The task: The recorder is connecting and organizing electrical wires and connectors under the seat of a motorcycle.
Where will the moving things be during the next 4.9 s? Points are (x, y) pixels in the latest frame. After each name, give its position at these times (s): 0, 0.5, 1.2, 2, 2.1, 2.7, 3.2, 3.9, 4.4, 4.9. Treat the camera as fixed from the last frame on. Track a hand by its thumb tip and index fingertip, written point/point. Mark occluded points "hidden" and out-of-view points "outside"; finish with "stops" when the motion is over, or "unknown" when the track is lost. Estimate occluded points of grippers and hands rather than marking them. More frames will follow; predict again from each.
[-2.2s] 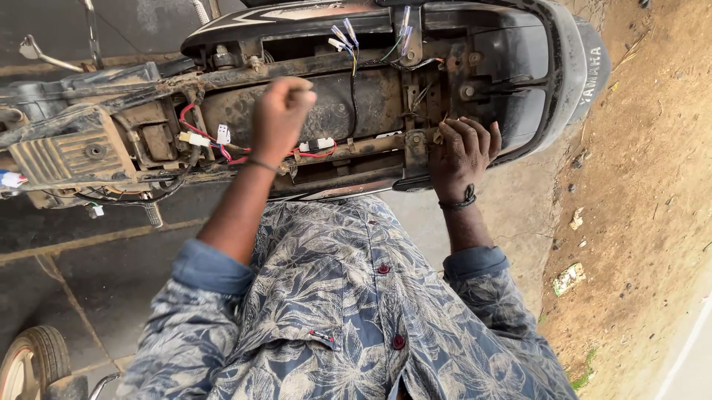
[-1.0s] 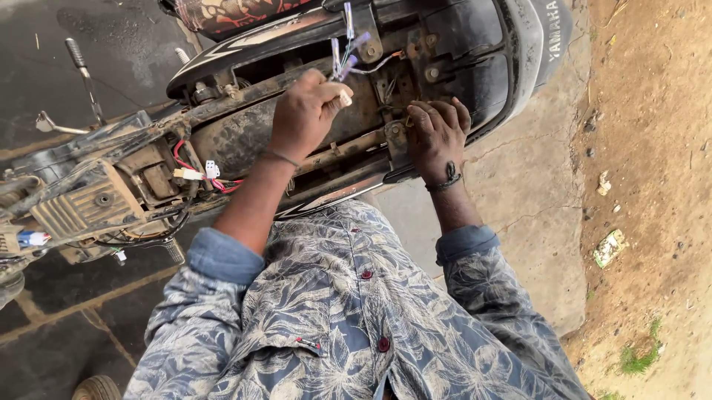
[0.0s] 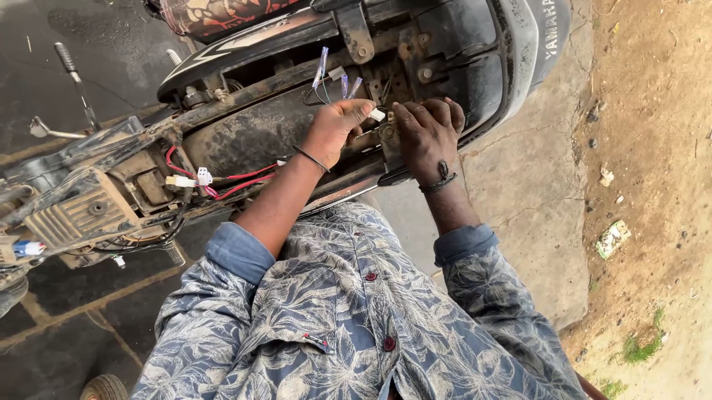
wire harness with purple terminals and white plugs: (338, 98) (342, 96) (341, 95) (350, 92) (351, 91) (355, 90) (359, 96) (360, 99) (364, 103) (368, 100)
left hand: (370, 109)/(374, 109) (374, 116)/(378, 101) (374, 117)/(375, 107) (376, 120)/(376, 122) (379, 122)/(376, 123) (385, 129)/(376, 116) (387, 127)/(381, 119) (389, 134)/(382, 116) stops

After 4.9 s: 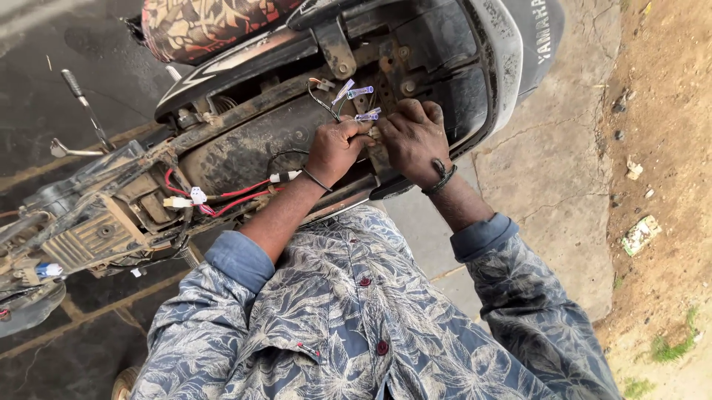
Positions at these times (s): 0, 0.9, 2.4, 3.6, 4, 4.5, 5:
wire harness with purple terminals and white plugs: (345, 112) (361, 104) (362, 104) (363, 104) (356, 100) stops
beige socket connector with thin wires: (375, 131) (391, 135) (388, 139) (384, 137) (381, 134) (379, 126) (372, 127)
left hand: (370, 138)/(368, 126) (384, 135)/(387, 127) (385, 145)/(394, 121) (380, 139)/(393, 121) (373, 140)/(380, 118) (368, 132)/(367, 119) (356, 130)/(356, 122)

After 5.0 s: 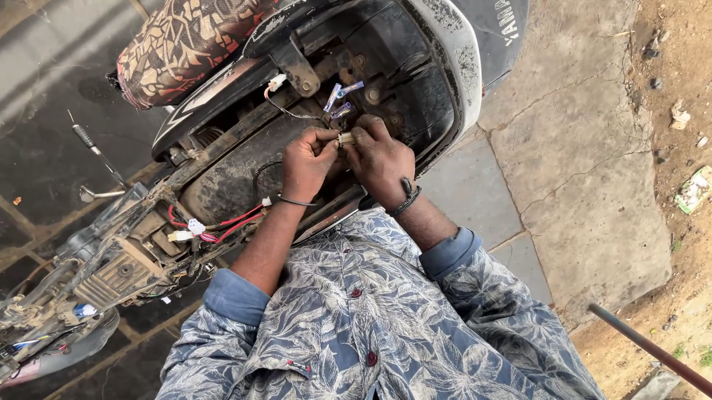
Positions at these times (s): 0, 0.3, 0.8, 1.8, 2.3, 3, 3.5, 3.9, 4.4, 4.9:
wire harness with purple terminals and white plugs: (330, 118) (330, 118) (331, 119) (282, 117) (288, 117) (303, 140) (312, 137) (318, 142) (316, 135) (315, 134)
beige socket connector with thin wires: (347, 138) (347, 138) (346, 138) (340, 128) (338, 131) (349, 150) (350, 151) (351, 152) (352, 153) (346, 148)
left hand: (334, 142)/(334, 135) (337, 143)/(337, 136) (341, 141)/(338, 136) (286, 122)/(289, 118) (293, 131)/(290, 123) (314, 140)/(309, 133) (326, 144)/(320, 141) (330, 149)/(321, 148) (323, 144)/(302, 136) (329, 154)/(325, 143)
right hand: (346, 147)/(353, 131) (345, 147)/(353, 130) (349, 147)/(354, 134) (379, 180)/(371, 169) (353, 150)/(351, 143) (356, 151)/(356, 123) (341, 174)/(346, 155) (338, 165)/(346, 157) (342, 183)/(343, 173) (368, 165)/(357, 146)

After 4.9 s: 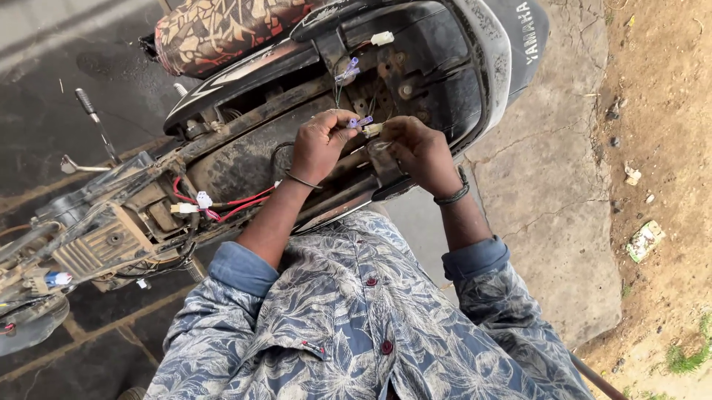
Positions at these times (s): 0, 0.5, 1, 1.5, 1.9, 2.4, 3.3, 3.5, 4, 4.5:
left hand: (355, 133)/(355, 121) (366, 146)/(361, 125) (363, 139)/(363, 138) (358, 138)/(358, 131) (349, 142)/(353, 123) (343, 128)/(338, 123) (355, 136)/(358, 130) (353, 136)/(355, 130) (357, 141)/(355, 136) (359, 140)/(355, 138)
right hand: (392, 148)/(385, 128) (386, 141)/(387, 137) (388, 137)/(381, 125) (376, 148)/(377, 142) (385, 145)/(381, 134) (383, 135)/(384, 132) (380, 140)/(387, 137) (380, 139)/(387, 138) (377, 143)/(383, 141) (377, 147)/(380, 145)

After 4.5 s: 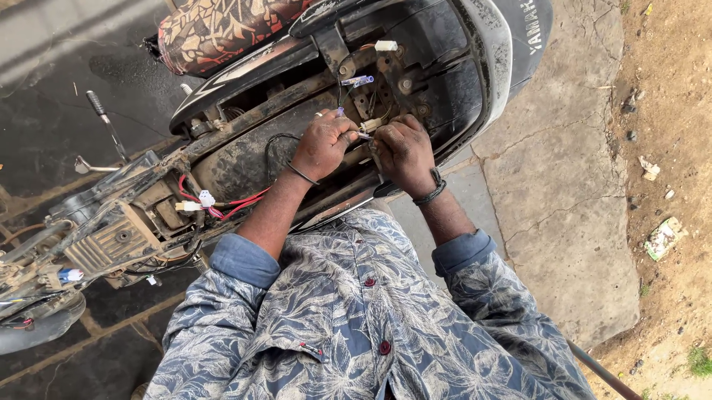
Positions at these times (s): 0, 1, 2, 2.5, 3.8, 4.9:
wire harness with purple terminals and white plugs: (347, 113) (347, 118) (348, 119) (350, 119) (349, 118) (375, 132)
left hand: (358, 135)/(355, 133) (360, 138)/(355, 139) (357, 139)/(355, 141) (353, 141)/(356, 143) (335, 142)/(338, 102) (382, 179)/(388, 178)
right hand: (376, 141)/(379, 139) (374, 143)/(377, 138) (376, 145)/(376, 142) (375, 143)/(374, 141) (397, 144)/(391, 138) (399, 131)/(398, 127)

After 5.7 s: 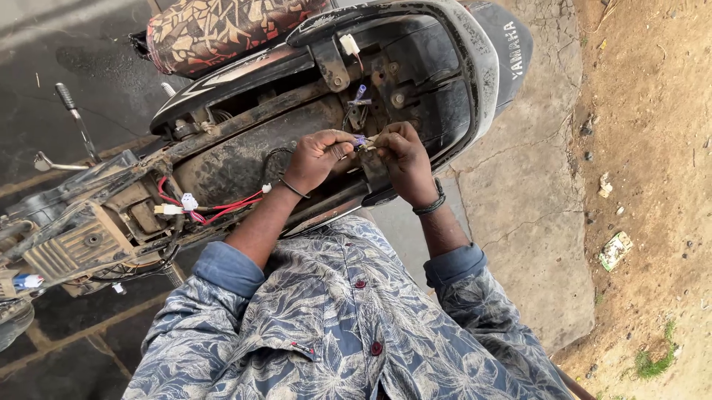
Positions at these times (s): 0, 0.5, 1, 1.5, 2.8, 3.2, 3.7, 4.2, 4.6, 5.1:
wire harness with purple terminals and white plugs: (354, 133) (342, 131) (342, 136) (343, 135) (344, 137) (344, 134) stops
left hand: (351, 149)/(354, 143) (338, 154)/(334, 148) (341, 153)/(337, 151) (346, 157)/(343, 150) (350, 157)/(347, 154) (349, 154)/(348, 149) (350, 155)/(349, 149) (349, 158)/(350, 152) (348, 160)/(344, 153) (346, 159)/(341, 154)
right hand: (379, 149)/(377, 145) (367, 154)/(367, 152) (369, 153)/(368, 151) (365, 152)/(364, 149) (367, 156)/(364, 152) (364, 156)/(364, 153) (365, 156)/(363, 152) (365, 156)/(362, 150) (360, 159)/(361, 152) (365, 155)/(362, 148)

